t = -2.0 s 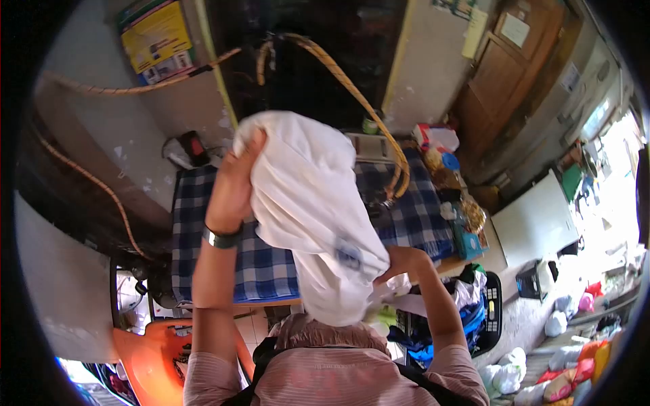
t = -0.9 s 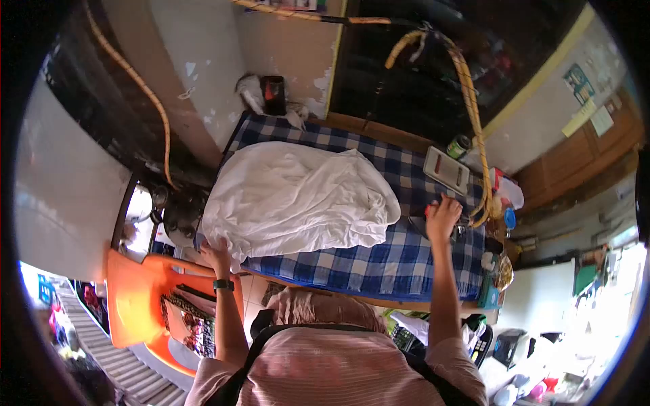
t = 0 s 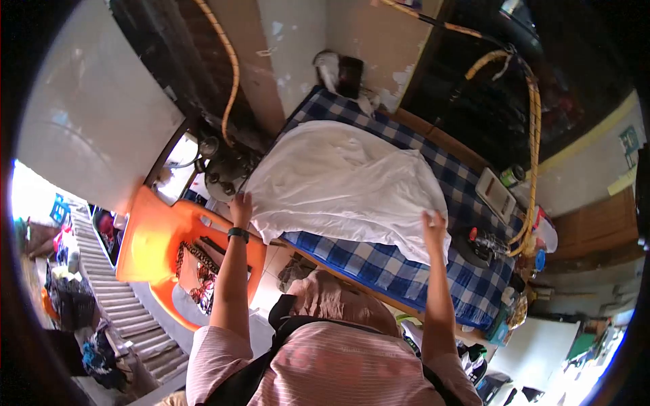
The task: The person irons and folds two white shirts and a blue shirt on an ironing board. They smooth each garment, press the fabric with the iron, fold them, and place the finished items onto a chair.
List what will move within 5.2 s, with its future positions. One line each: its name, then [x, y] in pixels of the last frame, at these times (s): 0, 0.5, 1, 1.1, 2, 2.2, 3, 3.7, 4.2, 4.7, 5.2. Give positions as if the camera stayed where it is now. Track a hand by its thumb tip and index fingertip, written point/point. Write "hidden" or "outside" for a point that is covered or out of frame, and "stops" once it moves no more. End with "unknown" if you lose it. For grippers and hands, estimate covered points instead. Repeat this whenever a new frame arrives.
white T-shirt: [347, 190] [354, 198] [377, 219] [377, 219] [420, 156] [427, 123] [378, 140] [371, 194] stops
left hand: [249, 190]/[244, 195] [266, 197]/[277, 198] [295, 202]/[301, 212] [300, 203]/[304, 214] [215, 11]/[242, 4] outside [245, 90]/[248, 89] [274, 191]/[266, 187] [322, 255]/[345, 243] [373, 279]/[388, 254] [343, 265]/[358, 249]
right hand: [421, 219]/[430, 212] [443, 272]/[442, 265] [476, 293]/[472, 298] [471, 292]/[468, 297] [595, 275]/[594, 254] [602, 232]/[601, 217] [511, 245]/[507, 255] [444, 286]/[448, 288] [447, 294]/[452, 293] [464, 269]/[472, 250] [483, 236]/[487, 230]

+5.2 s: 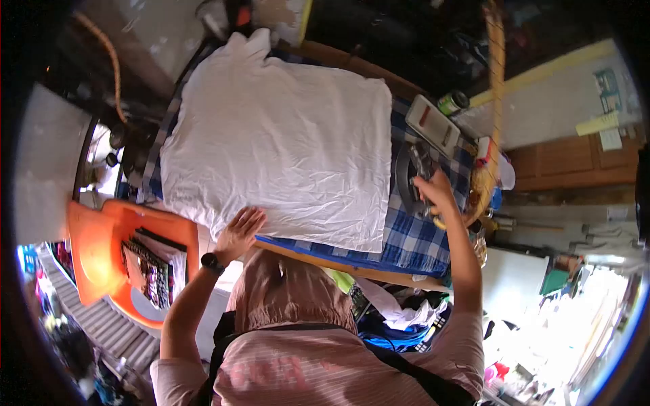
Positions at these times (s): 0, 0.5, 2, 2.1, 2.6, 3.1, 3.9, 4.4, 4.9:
white T-shirt: [279, 150] [279, 150] [269, 131] [275, 135] [278, 137] [280, 147] [270, 142] [276, 146] [269, 169]
black steam iron with hose: [414, 178] [359, 244] [187, 164] [193, 144] [216, 185] [399, 207] [293, 162] [428, 190] [428, 190]
left hand: [254, 232]/[264, 212] [238, 232]/[242, 213] [181, 89]/[178, 87] [182, 88]/[181, 85] [180, 93]/[177, 87] [155, 171]/[151, 172] [155, 175]/[154, 174] [151, 174]/[157, 183] [148, 202]/[148, 203]
right hand: [417, 177]/[422, 168] [359, 257]/[357, 229] [162, 161]/[167, 144] [172, 138]/[181, 124] [201, 183]/[211, 160] [397, 201]/[404, 203] [294, 152]/[304, 147] [407, 195]/[427, 200] [386, 251]/[392, 251]

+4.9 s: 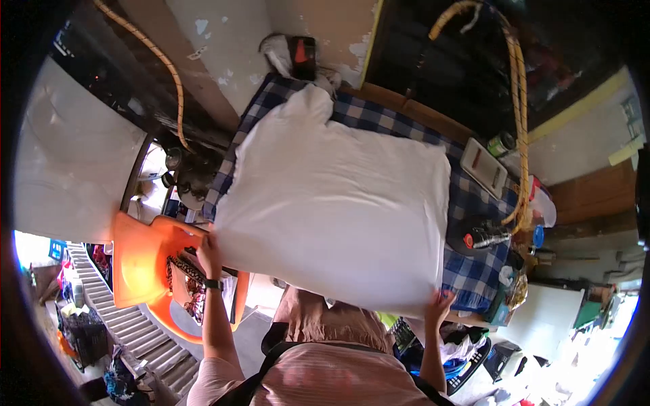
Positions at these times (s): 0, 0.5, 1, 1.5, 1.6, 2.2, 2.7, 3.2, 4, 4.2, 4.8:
white T-shirt: [333, 208] [339, 200] [344, 193] [355, 195] [354, 194] [352, 190] [352, 190] [352, 190] [331, 183] [311, 181] [297, 183]
black steam iron with hose: [475, 238] [475, 238] [475, 238] [475, 238] [475, 238] [475, 238] [480, 226] [429, 165] [367, 152] [348, 146] [332, 147]
left hand: [211, 228]/[210, 229] [245, 139]/[239, 140] [337, 129]/[340, 119] [339, 121]/[332, 116] [339, 120]/[334, 115] [385, 230]/[395, 211] [365, 210]/[369, 188] [357, 132]/[362, 117] [323, 116]/[328, 106] [275, 118]/[270, 109] [264, 115]/[261, 115]
right hand: [438, 288]/[444, 288] [380, 241]/[391, 220] [438, 149]/[442, 145] [456, 145]/[458, 150] [456, 142]/[459, 147] [496, 239]/[496, 216] [482, 222]/[488, 222] [436, 152]/[442, 167] [370, 135]/[377, 148] [347, 130]/[355, 140] [330, 134]/[338, 136]

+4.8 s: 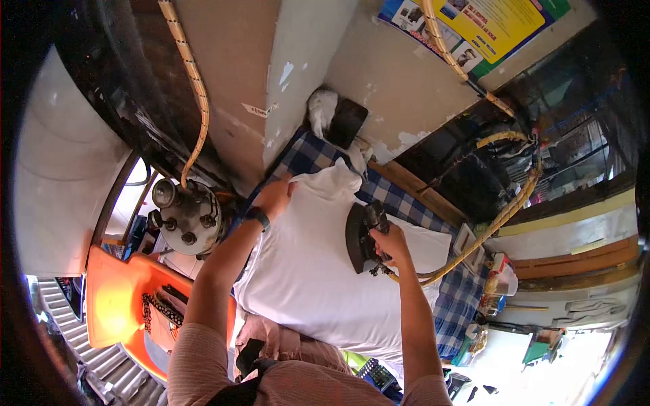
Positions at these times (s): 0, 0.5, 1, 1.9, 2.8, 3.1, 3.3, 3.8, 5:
white T-shirt: [330, 269] [323, 274] [334, 272] [355, 281] [353, 275] [348, 247] [352, 252] [348, 253] [338, 245]
black steam iron with hose: [366, 236] [301, 220] [284, 251] [450, 299] [458, 303] [458, 303] [458, 303] [458, 303] [445, 305]
left hand: [294, 182]/[287, 178] [277, 192]/[271, 187] [236, 267]/[230, 268] [234, 296]/[223, 286] [239, 302]/[246, 296] [249, 249]/[240, 246] [252, 264]/[240, 262] [248, 274]/[238, 268] [290, 310]/[284, 297]
right hand: [372, 228]/[377, 230] [302, 213]/[309, 211] [285, 243]/[297, 237] [462, 291]/[461, 297] [436, 335]/[437, 329] [441, 303]/[433, 304] [434, 310]/[437, 306] [431, 316]/[435, 305] [449, 306]/[452, 293]

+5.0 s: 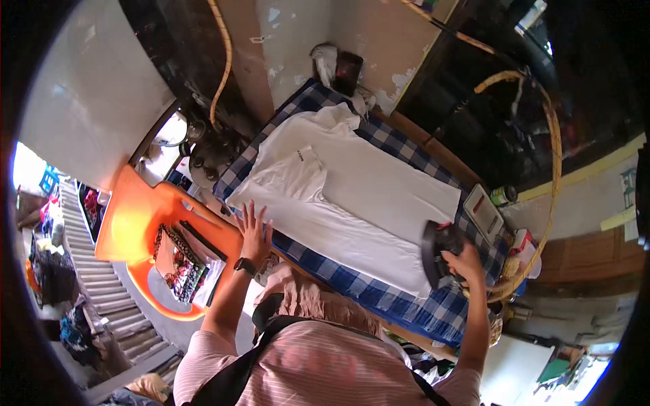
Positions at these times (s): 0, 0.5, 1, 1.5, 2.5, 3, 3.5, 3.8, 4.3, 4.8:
white T-shirt: [345, 200] [345, 200] [345, 200] [345, 200] [345, 200] [344, 194] [341, 192] [332, 185] [318, 179] [329, 189]
black steam iron with hose: [442, 253] [337, 224] [442, 275] [331, 234] [385, 218] [387, 214] [387, 214] [389, 221] [281, 178] [346, 225]
left hand: [272, 222]/[268, 204] [265, 195]/[268, 177] [290, 201]/[289, 180] [271, 195]/[266, 180] [264, 187]/[264, 169] [272, 146]/[280, 172] [283, 155]/[280, 147] [275, 154]/[272, 142] [227, 195]/[222, 192] [225, 194]/[223, 196]
right hand: [444, 251]/[451, 239] [337, 218]/[349, 209] [453, 266]/[454, 272] [335, 237]/[348, 215] [392, 208]/[403, 205] [301, 188]/[302, 179] [355, 215]/[365, 197] [398, 219]/[407, 209] [290, 173]/[303, 164] [353, 220]/[365, 207]

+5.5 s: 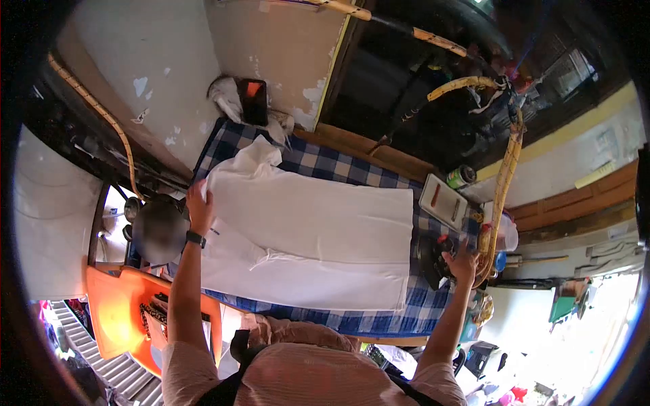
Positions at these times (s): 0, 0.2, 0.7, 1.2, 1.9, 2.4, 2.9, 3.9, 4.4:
white T-shirt: [303, 235] [303, 235] [294, 264] [299, 258] [294, 256] [289, 256] [289, 256] [289, 256] [286, 249]
black steam iron with hose: [436, 259] [441, 266] [441, 266] [441, 266] [434, 259] [356, 265] [268, 242] [298, 226] [307, 230]
left hand: [210, 188]/[204, 177] [229, 165]/[219, 154] [201, 221]/[192, 215] [206, 250]/[202, 240] [196, 251]/[191, 253] [195, 196]/[191, 203] [195, 198]/[189, 198] [210, 298]/[204, 297] [193, 223]/[215, 240]
right hand: [443, 246]/[461, 234] [419, 208]/[426, 188] [412, 255]/[411, 248] [407, 280]/[405, 270] [438, 258]/[443, 246] [359, 264]/[366, 247] [270, 242]/[275, 213] [295, 220]/[303, 209] [240, 252]/[242, 244]

